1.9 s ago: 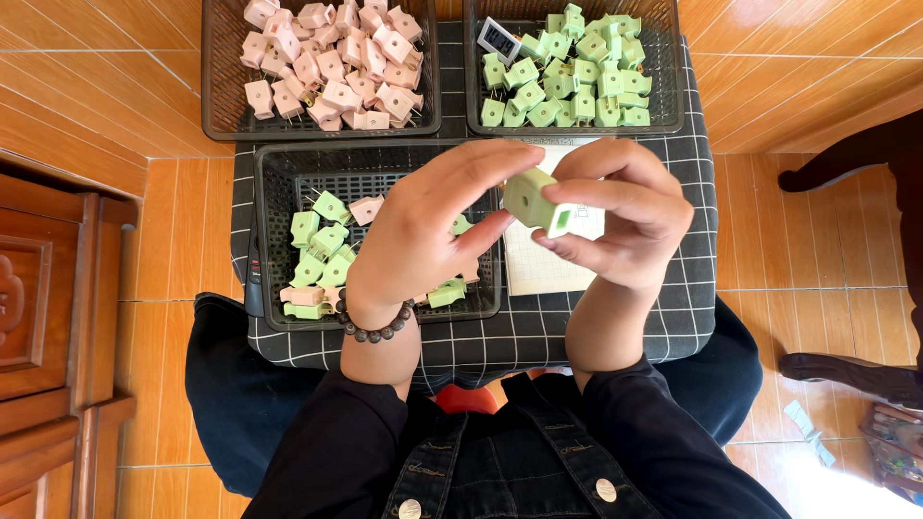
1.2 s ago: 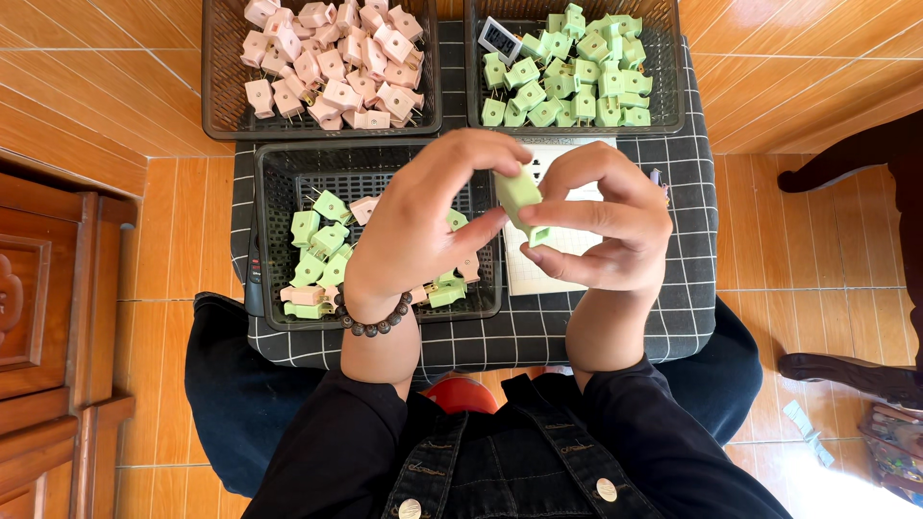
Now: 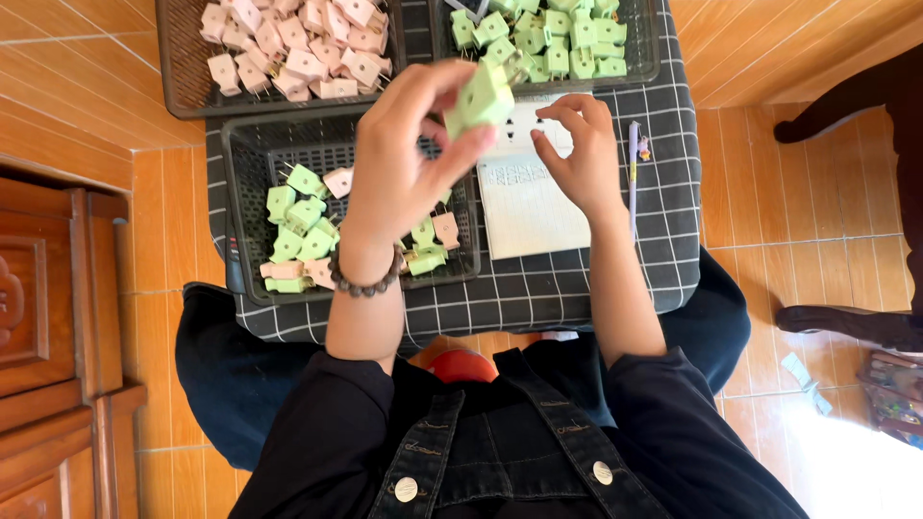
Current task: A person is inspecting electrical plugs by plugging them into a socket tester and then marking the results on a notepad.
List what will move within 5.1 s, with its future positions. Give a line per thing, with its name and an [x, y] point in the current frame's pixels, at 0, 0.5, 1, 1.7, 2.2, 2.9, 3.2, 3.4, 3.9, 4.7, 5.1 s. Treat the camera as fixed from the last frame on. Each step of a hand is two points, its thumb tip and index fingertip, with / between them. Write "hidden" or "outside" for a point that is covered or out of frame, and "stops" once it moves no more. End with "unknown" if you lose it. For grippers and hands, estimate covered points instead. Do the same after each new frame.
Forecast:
green electrical plug: [480, 99] [504, 108] [518, 108] [535, 109] [547, 113] [520, 91] hidden hidden hidden hidden hidden
left hand: [491, 129]/[479, 80] [505, 122]/[498, 98] [497, 120]/[503, 114] [536, 111]/[545, 114] [540, 128]/[539, 114] [510, 97]/[528, 94] [490, 106]/[514, 119] [510, 104]/[514, 113] [519, 133]/[505, 99] [497, 170]/[508, 141] [526, 364]/[529, 355]
right hand: [537, 129]/[538, 113] [533, 138]/[546, 106] [531, 135]/[552, 100] [529, 135]/[549, 100] [530, 142]/[553, 106] [528, 137]/[550, 101] [528, 135]/[549, 100] [527, 136]/[547, 100] [528, 138]/[549, 102] [597, 154]/[616, 150] [638, 207]/[638, 206]

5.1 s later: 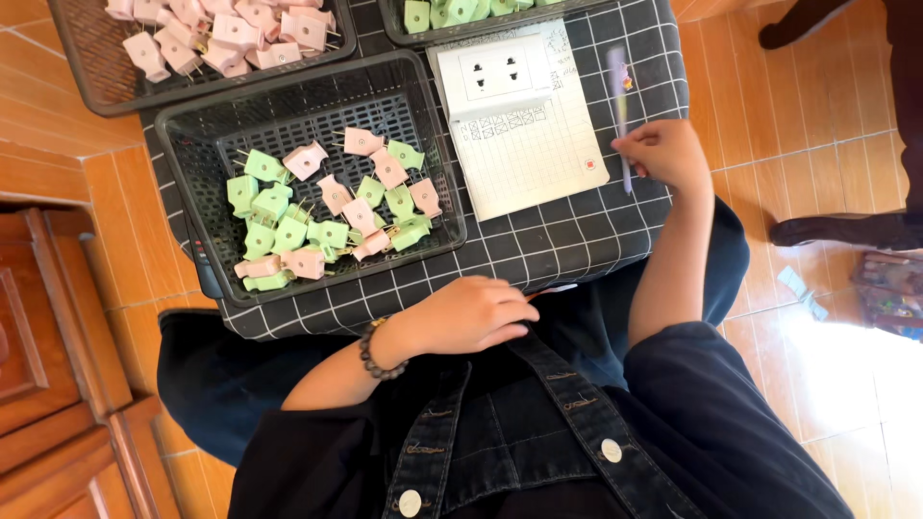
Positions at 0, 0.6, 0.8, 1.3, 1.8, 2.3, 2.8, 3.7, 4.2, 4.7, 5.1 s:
green electrical plug: [405, 154] [405, 154] [405, 154] [405, 154] [405, 154] [405, 154] [405, 154] [432, 154] [464, 153] [457, 117] [453, 136]
purple pen with charm: [622, 120] [625, 124] [610, 132] [613, 128] [608, 126] [605, 123] [635, 121] [602, 142] hidden hidden hidden
left hand: [527, 331]/[528, 321] [534, 286]/[552, 235] [529, 286]/[552, 235] [525, 283]/[551, 234] [524, 283]/[551, 233] [522, 283]/[551, 232] [528, 285]/[550, 233] [397, 140]/[400, 137] [431, 196]/[422, 161] [429, 140]/[402, 102] [425, 139]/[404, 99]
right hand: [624, 147]/[624, 146] [588, 88]/[576, 79] [562, 90]/[560, 97] [555, 93]/[564, 110] [547, 96]/[562, 115] [542, 97]/[560, 115] [566, 92]/[566, 99] [616, 150]/[632, 154] [484, 205]/[486, 87] [470, 154]/[476, 74] [452, 164]/[457, 102]

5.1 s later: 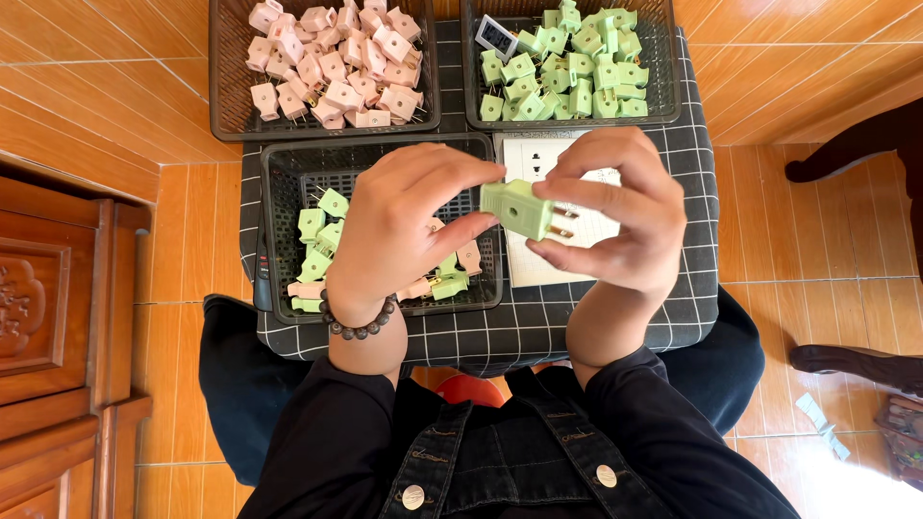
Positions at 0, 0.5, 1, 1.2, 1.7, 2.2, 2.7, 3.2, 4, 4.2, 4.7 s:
green electrical plug: [518, 209] [515, 211] [506, 215] [512, 220] [526, 213] [517, 195] [508, 189] [512, 196] [519, 213] [531, 217] [515, 211]
left hand: [504, 209]/[496, 177] [500, 238]/[488, 186] [511, 255]/[503, 205] [539, 252]/[531, 210] [506, 241]/[494, 192] [483, 197]/[487, 187] [498, 214]/[492, 193] [485, 222]/[480, 195] [498, 211]/[505, 174] [514, 247]/[516, 203] [489, 202]/[492, 182]
right hand: [524, 233]/[540, 187] [533, 242]/[544, 180] [512, 229]/[519, 180] [506, 232]/[501, 176] [549, 246]/[555, 180] [535, 218]/[544, 182] [523, 193]/[529, 166] [529, 212]/[535, 181] [514, 248]/[526, 190] [518, 259]/[541, 182] [524, 239]/[537, 198]

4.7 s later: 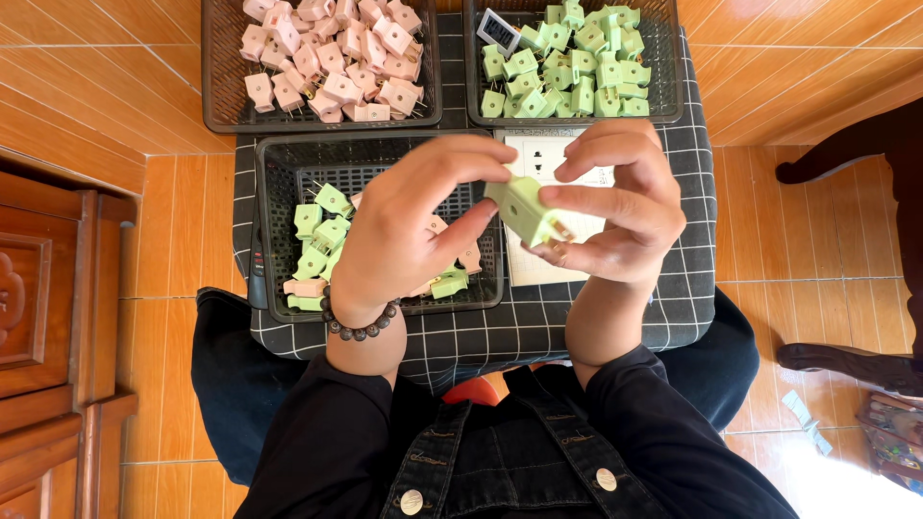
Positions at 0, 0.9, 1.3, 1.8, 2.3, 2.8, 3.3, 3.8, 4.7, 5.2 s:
green electrical plug: [522, 208] [516, 205] [523, 210] [527, 200] [535, 199] [528, 201] [528, 189] [535, 196] [519, 198] [545, 205]
left hand: [499, 199]/[504, 178] [526, 225]/[531, 205] [508, 246]/[494, 190] [496, 199]/[487, 193] [506, 206]/[509, 182] [511, 219]/[517, 200] [537, 216]/[537, 185] [521, 234]/[504, 167] [528, 226]/[519, 158] [558, 236]/[545, 170]
right hand: [534, 236]/[548, 195] [513, 192]/[508, 157] [545, 246]/[544, 174] [539, 214]/[560, 195] [542, 201]/[554, 183] [552, 207]/[545, 153] [541, 215]/[497, 150] [582, 174]/[532, 215] [559, 210]/[531, 185] [605, 157]/[595, 141]

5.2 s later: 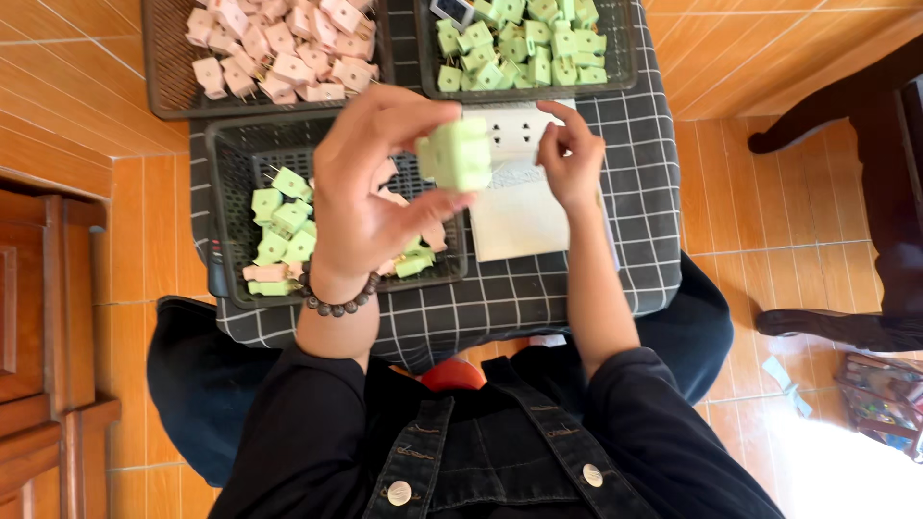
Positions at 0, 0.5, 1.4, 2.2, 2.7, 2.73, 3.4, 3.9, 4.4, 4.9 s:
green electrical plug: [456, 154] [498, 143] hidden hidden hidden hidden hidden hidden hidden hidden
purple pen with charm: [603, 213] [603, 213] [603, 213] [603, 213] [603, 213] [603, 213] [603, 213] [603, 213] [720, 227] [620, 203]
left hand: [472, 186]/[451, 117] [493, 159]/[478, 144] [502, 148]/[488, 128] [521, 116]/[525, 128] [516, 118]/[527, 122] [517, 123]/[525, 122] [526, 91]/[516, 65] [530, 359]/[534, 344] [497, 325]/[501, 322] [493, 314]/[497, 315]
right hand: [552, 123]/[540, 107] [552, 131]/[551, 119] [532, 132]/[551, 114] [552, 123]/[548, 114] [550, 126]/[548, 116] [550, 125]/[548, 114] [548, 122]/[545, 111] [591, 228]/[615, 228] [680, 208]/[697, 222] [585, 168]/[578, 166]

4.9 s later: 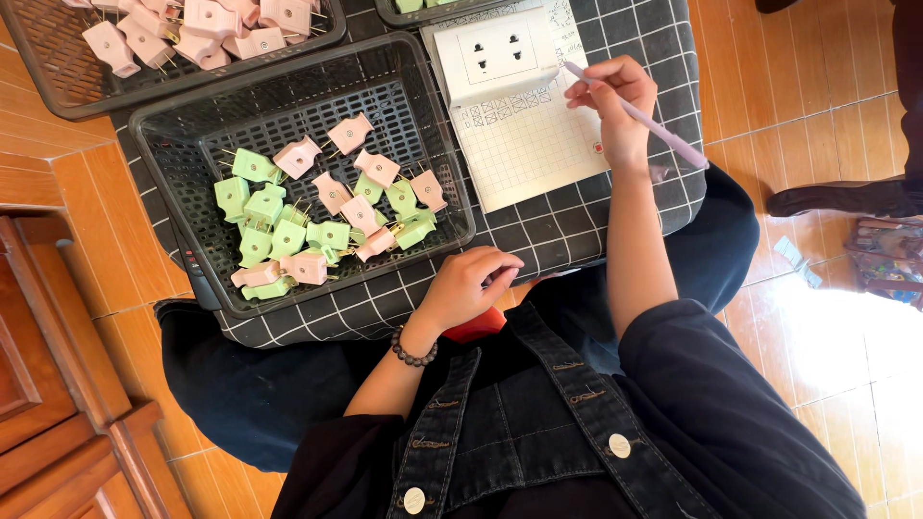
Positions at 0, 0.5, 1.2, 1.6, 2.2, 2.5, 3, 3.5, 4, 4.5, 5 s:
green electrical plug: [255, 166] [255, 166] [255, 166] [255, 166] [255, 166] [255, 166] [255, 166] [273, 164] [312, 160] [548, 184] [536, 174]
purple pen with charm: [636, 114] [637, 110] [640, 108] [631, 103] [625, 113] [669, 146] [630, 137] [630, 137] [630, 137] hidden hidden
left hand: [513, 270]/[518, 269] [513, 268]/[516, 267] [512, 266]/[515, 265] [511, 265]/[515, 265] [513, 267]/[516, 266] [512, 270]/[520, 267] [472, 300]/[477, 289] [259, 170]/[262, 146] [274, 159]/[313, 105] [542, 232]/[529, 157] [503, 202]/[493, 171]
right hand: [593, 79]/[586, 78] [572, 85]/[587, 98] [568, 77]/[583, 94] [565, 80]/[583, 99] [553, 92]/[574, 107] [600, 72]/[619, 83] [662, 45]/[641, 29] [659, 43]/[636, 40] [647, 23]/[629, 24] [531, 214]/[546, 117] [560, 182]/[558, 117]

